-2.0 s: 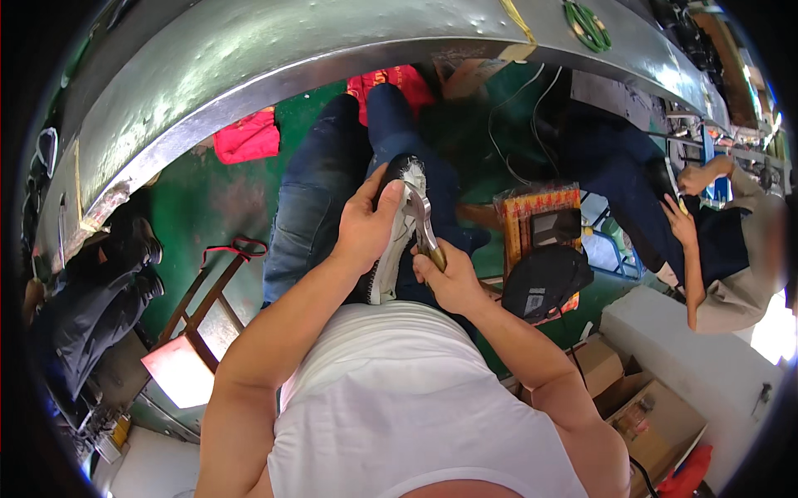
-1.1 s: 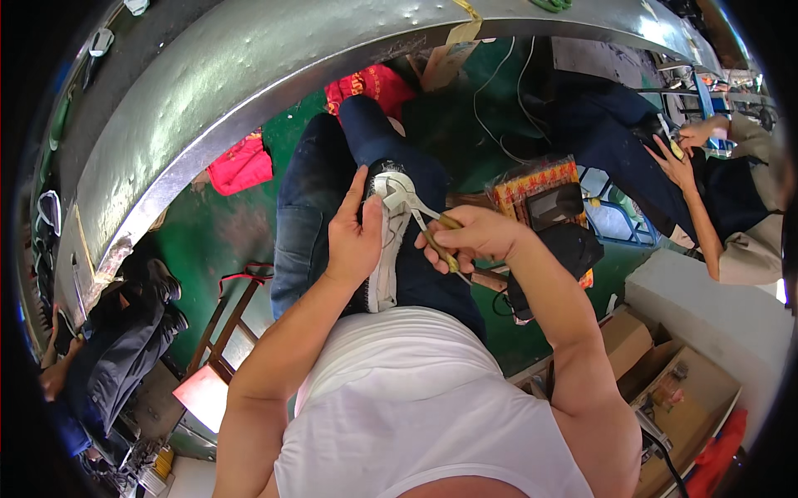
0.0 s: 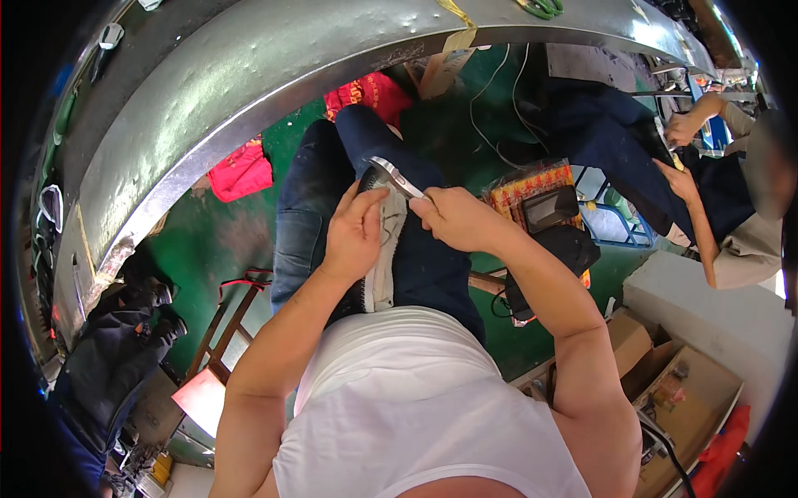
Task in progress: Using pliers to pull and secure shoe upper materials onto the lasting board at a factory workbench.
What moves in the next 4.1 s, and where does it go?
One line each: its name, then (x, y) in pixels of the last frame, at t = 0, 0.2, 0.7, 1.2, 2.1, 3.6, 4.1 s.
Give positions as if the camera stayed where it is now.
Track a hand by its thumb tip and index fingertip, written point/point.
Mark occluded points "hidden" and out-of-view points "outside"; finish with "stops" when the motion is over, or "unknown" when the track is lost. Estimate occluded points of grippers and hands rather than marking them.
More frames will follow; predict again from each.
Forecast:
metal lasting pliers with yellow handles: (405, 187) (407, 186) (404, 195) (425, 222) (430, 224) outside hidden
black ankle boot with white insole: (382, 240) (380, 240) (380, 239) (377, 240) (384, 242) (364, 225) (357, 222)
left hand: (374, 204)/(384, 191) (374, 206)/(383, 193) (372, 206)/(345, 169) (374, 202)/(369, 173) (385, 193)/(387, 181) (381, 194)/(375, 176) (376, 186)/(373, 169)
right hand: (412, 201)/(430, 215) (416, 192)/(431, 217) (411, 207)/(428, 216) (435, 243)/(440, 253) (445, 243)/(447, 218) outside outside

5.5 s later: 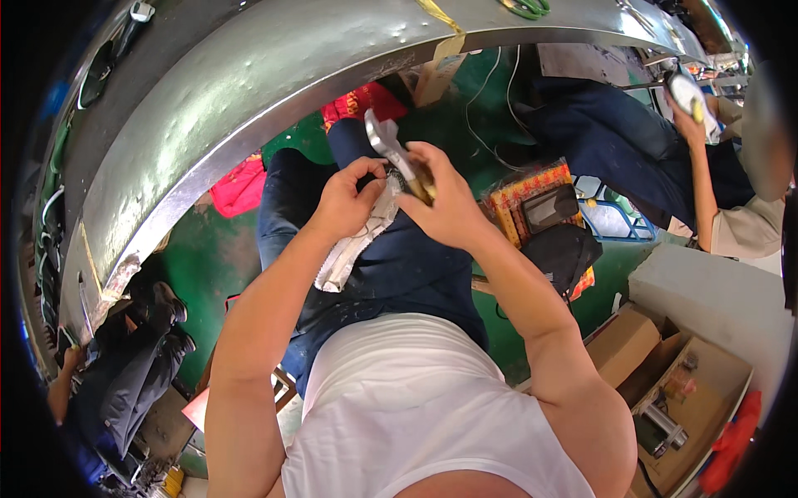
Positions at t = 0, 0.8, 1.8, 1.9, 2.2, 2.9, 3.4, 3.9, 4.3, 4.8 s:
metal lasting pliers with yellow handles: (399, 157) (409, 193) (415, 204) (422, 192) (439, 156) outside outside outside outside outside
black ankle boot with white insole: (359, 234) (360, 234) (361, 235) (359, 230) (352, 243) (133, 68) (130, 19) (130, 19) (161, 27) (171, 34)
black ankle boot on green last: hidden hidden hidden hidden hidden outside outside outside outside (211, 13)
left hand: (378, 186)/(381, 180) (381, 197)/(371, 170) (384, 201)/(376, 168) (385, 206)/(380, 165) (373, 223)/(359, 186) (173, 60)/(156, 43) (197, 82)/(189, 66) (198, 82)/(190, 65) (170, 33)/(155, 26) (135, 87)/(172, 61)
right hand: (405, 196)/(409, 164) (425, 229)/(426, 199) (426, 224)/(418, 228) (429, 211)/(416, 217) (441, 193)/(438, 176) outside/(293, 3) outside outside outside (302, 62)/(285, 60)

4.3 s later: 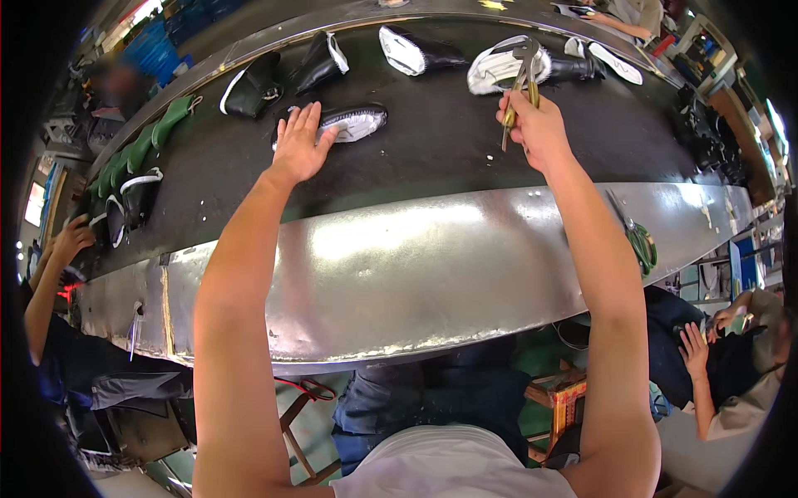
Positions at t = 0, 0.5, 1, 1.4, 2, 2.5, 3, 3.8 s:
metal lasting pliers with yellow handles: (522, 85) (565, 328) (498, 401) (495, 414) (474, 441) (459, 417) (472, 460) (494, 371)
black ankle boot on green last: (524, 66) (505, 306) (457, 425) (450, 420) (447, 449) (435, 436) (434, 446) (459, 441)
left hand: (333, 129)/(315, 103) (332, 242)/(361, 210) (455, 432)/(426, 394) (465, 380)/(464, 356) (440, 422)/(440, 393) (428, 406)/(431, 382) (430, 422)/(423, 388) (443, 464)/(438, 425)
right hand: (511, 93)/(503, 99) (547, 382)/(527, 359) (507, 430)/(499, 419) (494, 436)/(488, 431) (477, 473)/(465, 463) (467, 435)/(469, 423) (483, 475)/(475, 461) (473, 404)/(482, 380)

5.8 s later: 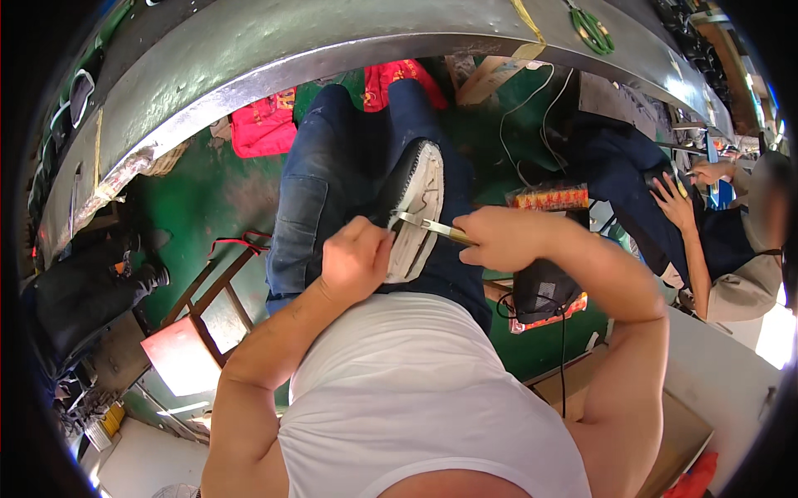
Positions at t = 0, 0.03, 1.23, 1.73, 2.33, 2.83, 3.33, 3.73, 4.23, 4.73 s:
metal lasting pliers with yellow handles: (431, 225) (434, 228) (455, 223) (447, 204) (450, 167) (426, 175) (419, 218) (411, 237) (414, 249) (480, 213)
black ankle boot on green last: (411, 212) (411, 211) (413, 206) (408, 204) (409, 204) (406, 206) (405, 204) (404, 202) (405, 206) (381, 180)
left hand: (386, 236)/(384, 235) (389, 239)/(387, 239) (412, 233)/(387, 173) (397, 222)/(372, 172) (394, 215)/(401, 176) (394, 215)/(408, 179) (395, 220)/(364, 171) (385, 248)/(366, 193) (388, 252)/(371, 192) (283, 137)/(349, 117)
right hand: (464, 254)/(477, 245) (465, 257)/(482, 250) (480, 234)/(476, 195) (464, 233)/(467, 226) (456, 197)/(455, 208) (437, 190)/(455, 205) (430, 230)/(446, 224) (426, 247)/(441, 243) (430, 263)/(448, 264) (489, 215)/(466, 236)

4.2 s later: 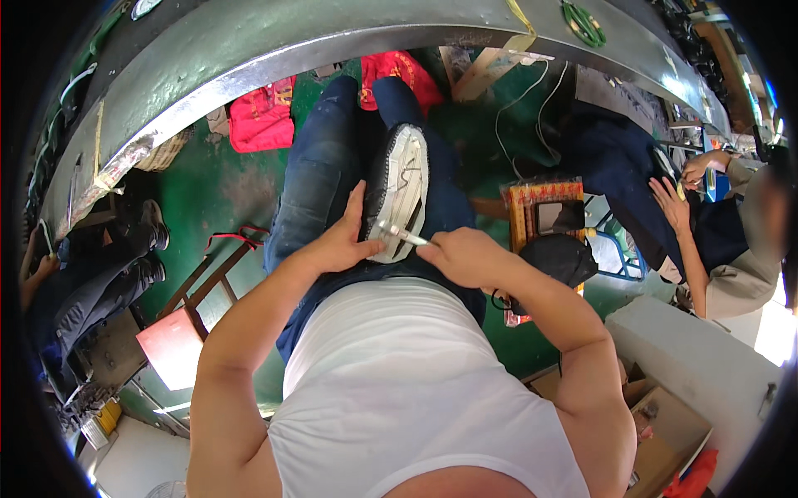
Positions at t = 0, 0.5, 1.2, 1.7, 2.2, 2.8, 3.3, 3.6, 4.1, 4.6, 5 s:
metal lasting pliers with yellow handles: (407, 237) (473, 201) (414, 208) (396, 231) (413, 202) (397, 201) (412, 175) (423, 155) (396, 157) (379, 172) (388, 171)
black ankle boot on green last: (398, 194) (372, 164) (379, 196) (381, 198) (392, 191) (378, 182) stops
left hand: (381, 240)/(364, 180) (277, 122)/(342, 104) (391, 232)/(377, 197) (395, 239)/(356, 190) (402, 235)/(349, 178) (339, 172)/(352, 169) (371, 182)/(361, 151) (375, 184)/(372, 151) (380, 204)/(372, 171) (363, 192)/(351, 177) (367, 198)/(351, 178)
right hand: (423, 250)/(441, 252) (482, 203)/(459, 224) (448, 225)/(438, 186) (418, 261)/(419, 249) (460, 221)/(441, 198) (412, 217)/(416, 203) (428, 195)/(431, 182) (430, 180)/(445, 188) (404, 165)/(421, 169) (389, 175)/(402, 183) (398, 186)/(413, 193)

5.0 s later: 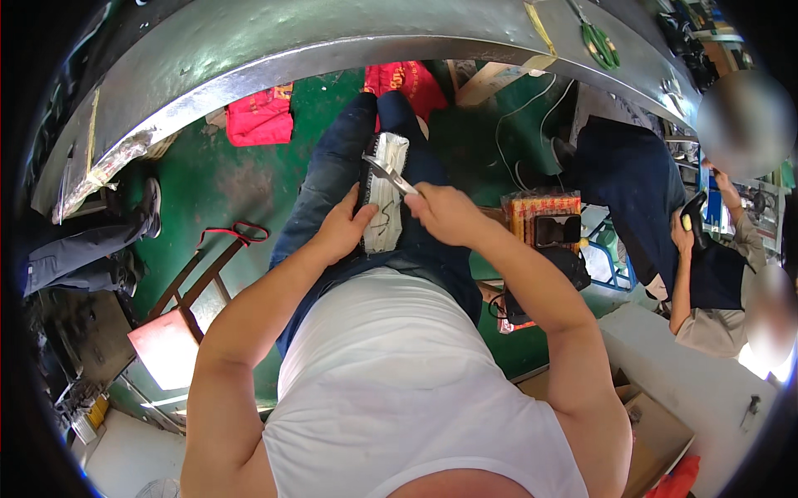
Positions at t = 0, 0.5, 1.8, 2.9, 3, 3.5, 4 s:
metal lasting pliers with yellow handles: (394, 179) (426, 191) (435, 192) (441, 100) (465, 35) (484, 15) (484, 15)
black ankle boot on green last: (383, 193) (382, 194) (380, 186) (380, 185) (382, 185) (384, 188) (380, 176)
left hand: (371, 205)/(355, 183) (372, 207)/(375, 187) (382, 180)/(371, 191) (345, 157)/(384, 163) (349, 160)/(385, 164) (347, 148)/(384, 162) (350, 142)/(375, 155)
right hand: (407, 198)/(419, 204) (432, 206)/(426, 227) (432, 195)/(428, 216) (431, 130)/(446, 118) (456, 56)/(483, 53) (405, 144)/(381, 139) (409, 138)/(383, 148)

